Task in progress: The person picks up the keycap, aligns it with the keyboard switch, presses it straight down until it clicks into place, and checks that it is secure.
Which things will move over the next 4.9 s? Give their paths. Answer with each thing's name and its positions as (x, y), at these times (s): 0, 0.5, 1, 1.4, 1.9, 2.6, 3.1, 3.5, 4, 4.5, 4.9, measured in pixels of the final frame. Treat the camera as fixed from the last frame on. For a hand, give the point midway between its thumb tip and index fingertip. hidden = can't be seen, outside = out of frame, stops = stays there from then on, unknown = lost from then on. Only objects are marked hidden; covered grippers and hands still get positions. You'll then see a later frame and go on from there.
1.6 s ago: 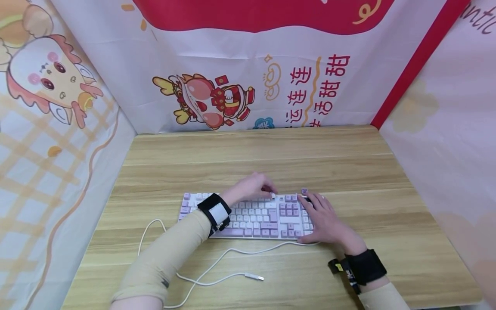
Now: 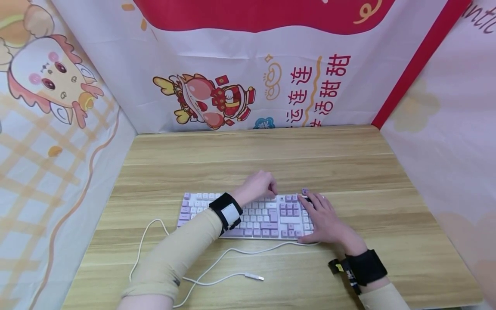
left hand: (271, 196) (269, 196) (270, 197) (268, 197) (268, 197) (259, 200) (226, 205) (196, 199) stops

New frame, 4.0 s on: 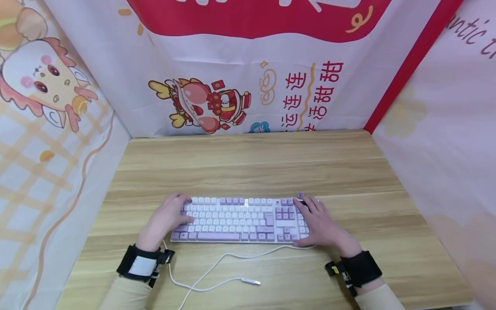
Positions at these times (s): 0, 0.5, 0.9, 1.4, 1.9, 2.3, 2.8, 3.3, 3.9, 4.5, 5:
purple keycap: (300, 195) (300, 195) (300, 195) (300, 195) (299, 193) (298, 193) (299, 190) (302, 188) (299, 188) (293, 189) (283, 192)
right hand: (290, 221) (291, 215) (298, 201) (300, 191) (294, 194) (294, 195) (297, 190) (296, 188) (293, 188) (286, 192) (277, 194)

